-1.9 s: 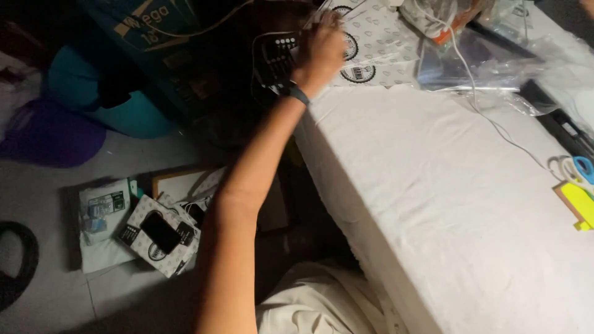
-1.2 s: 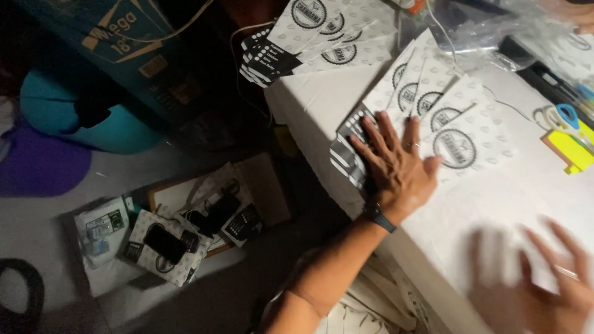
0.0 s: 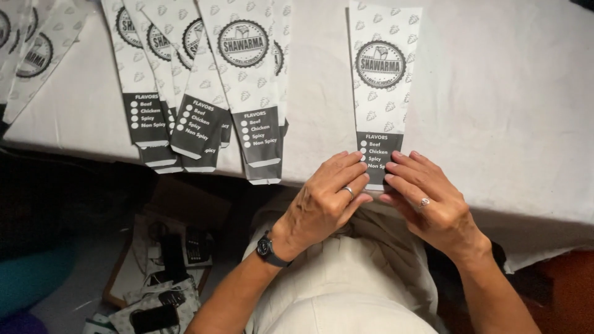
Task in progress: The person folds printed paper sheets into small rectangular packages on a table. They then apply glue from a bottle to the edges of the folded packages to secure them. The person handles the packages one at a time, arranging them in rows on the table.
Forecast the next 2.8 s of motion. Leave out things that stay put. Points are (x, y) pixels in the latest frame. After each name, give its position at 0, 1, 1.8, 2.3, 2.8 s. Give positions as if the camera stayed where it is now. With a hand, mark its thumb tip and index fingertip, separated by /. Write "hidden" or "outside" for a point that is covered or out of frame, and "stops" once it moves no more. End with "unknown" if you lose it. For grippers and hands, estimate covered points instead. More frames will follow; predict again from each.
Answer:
printed shawarma paper sleeve: (381, 93) (391, 98) (579, 125) outside outside
printed shawarma paper sleeve: (249, 79) (249, 79) (392, 74) (519, 92) (506, 107)
left hand: (372, 193)/(366, 180) (372, 180)/(376, 177) (370, 179)/(410, 139) (468, 195)/(486, 172) (462, 203)/(466, 193)
right hand: (383, 195)/(389, 178) (398, 189)/(401, 186) (542, 210)/(544, 192) (541, 199)/(552, 191) (479, 205)/(486, 195)

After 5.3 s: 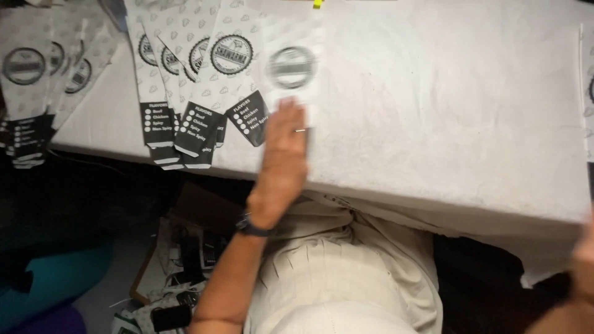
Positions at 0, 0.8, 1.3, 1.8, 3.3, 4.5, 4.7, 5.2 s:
printed shawarma paper sleeve: (589, 107) outside stops
printed shawarma paper sleeve: (291, 88) (404, 100) (401, 102) (415, 101) (546, 113) (558, 117) stops
printed shawarma paper sleeve: (232, 97) (232, 97) (232, 97) (232, 97) (307, 88) (452, 109) (437, 117) (458, 113)
left hand: (291, 145)/(304, 111) (384, 195)/(385, 181) (389, 182)/(385, 183) (388, 191)/(414, 167) (312, 156)/(335, 119) (389, 122)/(376, 91) (448, 157)/(440, 135) (434, 202)/(434, 191)
right hand: (539, 189)/(537, 193) (393, 197)/(403, 185) (401, 188)/(409, 187) (484, 197)/(471, 179) (490, 174)/(484, 171) (500, 181)/(548, 185) (466, 186)/(479, 189) (436, 218)/(446, 203)

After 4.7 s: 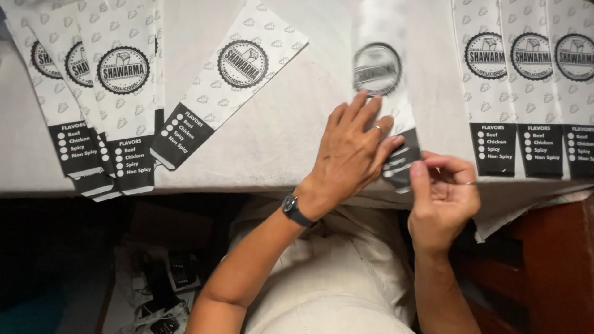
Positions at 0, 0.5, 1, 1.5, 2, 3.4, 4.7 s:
printed shawarma paper sleeve: (382, 97) (400, 92) (391, 89) (393, 87) (401, 81) (444, 89) (444, 89)
printed shawarma paper sleeve: (227, 85) (227, 85) (227, 85) (227, 85) (227, 85) (342, 82) (345, 90)
left hand: (398, 137)/(388, 116) (392, 185)/(390, 174) (388, 178)/(386, 174) (387, 169)/(387, 167) (397, 174)/(409, 155) (342, 135)/(340, 112) (332, 176)/(347, 164)
right hand: (419, 163)/(430, 164) (396, 200)/(403, 184) (406, 184)/(407, 175) (402, 170)/(411, 172) (492, 165)/(486, 158) (397, 176)/(397, 167) (366, 176)/(369, 177)

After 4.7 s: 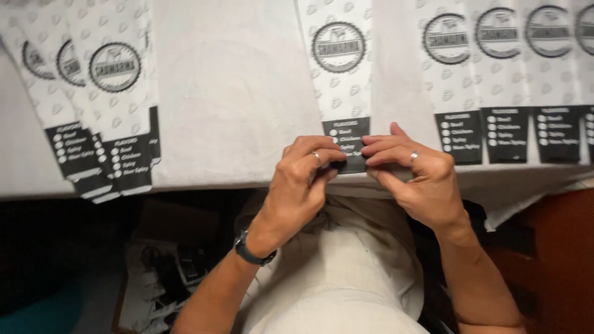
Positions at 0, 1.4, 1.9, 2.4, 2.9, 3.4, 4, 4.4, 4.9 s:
printed shawarma paper sleeve: (341, 76) (411, 72) stops
printed shawarma paper sleeve: (119, 97) (138, 90) (294, 87) (344, 72) (334, 80) (334, 78) (362, 77) (367, 80) (367, 80)
printed shawarma paper sleeve: hidden hidden hidden (261, 68) (261, 68) (261, 68) (261, 68) (270, 73) (325, 84)
printed shawarma paper sleeve: hidden (85, 91) (232, 80) (223, 88) stops
left hand: (331, 168)/(346, 155) (152, 133)/(138, 99) (296, 123)/(276, 79) (336, 175)/(338, 154) (340, 174)/(339, 165) (319, 167)/(343, 150) (366, 172)/(385, 150) (319, 160)/(303, 134) (355, 179)/(357, 153)
right hand: (366, 167)/(369, 168) (483, 154)/(490, 141) (310, 201)/(298, 169) (342, 183)/(345, 166) (355, 177)/(356, 170) (378, 164)/(369, 166) (417, 163)/(418, 157) (403, 164)/(406, 154) (371, 173)/(371, 159)

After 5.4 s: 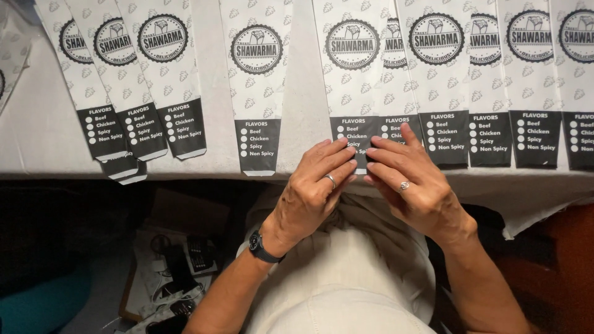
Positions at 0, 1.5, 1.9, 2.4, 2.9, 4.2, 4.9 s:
printed shawarma paper sleeve: (257, 82) (306, 84) (298, 82) (298, 81) (297, 81) (304, 81) (304, 81)
printed shawarma paper sleeve: (171, 69) (171, 69) (171, 69) (171, 69) (171, 69) (273, 66) (265, 73)
left hand: (353, 174)/(356, 162) (328, 175)/(318, 154) (317, 173)/(313, 155) (311, 173)/(309, 163) (301, 162)/(311, 151) (277, 168)/(265, 143) (268, 157)/(264, 150)
right hand: (368, 176)/(371, 167) (378, 166)/(362, 156) (340, 174)/(343, 155) (323, 172)/(324, 167) (324, 165)/(326, 169) (334, 162)/(313, 149) (280, 161)/(281, 163)

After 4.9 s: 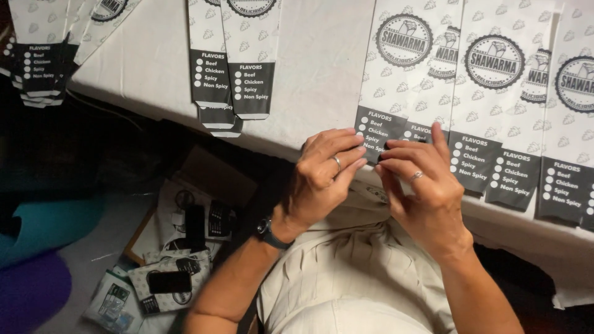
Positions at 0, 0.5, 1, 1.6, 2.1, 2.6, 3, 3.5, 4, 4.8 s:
printed shawarma paper sleeve: (251, 32) (251, 32) (342, 60) (349, 56) (337, 62) (331, 63) stops
printed shawarma paper sleeve: (208, 26) (208, 26) (208, 26) (208, 26) (208, 26) (209, 25) (208, 17) (263, 27) (271, 28) (226, 30)
printed shawarma paper sleeve: hidden hidden (251, 45) (251, 45) (251, 45) (242, 39) (245, 37) (296, 51) (290, 57) (285, 50)
left hand: (363, 156)/(365, 149) (308, 120)/(294, 90) (369, 157)/(353, 122) (322, 150)/(325, 133) (320, 138)/(320, 137) (263, 106)/(246, 78) (285, 115)/(265, 89) (286, 111)/(291, 85) (275, 98)/(274, 72) (285, 140)/(286, 130)
right hand: (380, 165)/(383, 168) (380, 175)/(380, 159) (393, 172)/(372, 157) (336, 161)/(341, 146) (335, 147)/(339, 152) (345, 153)/(333, 142) (341, 151)/(326, 148) (345, 153)/(324, 145) (300, 158)/(281, 139) (294, 150)/(289, 139)

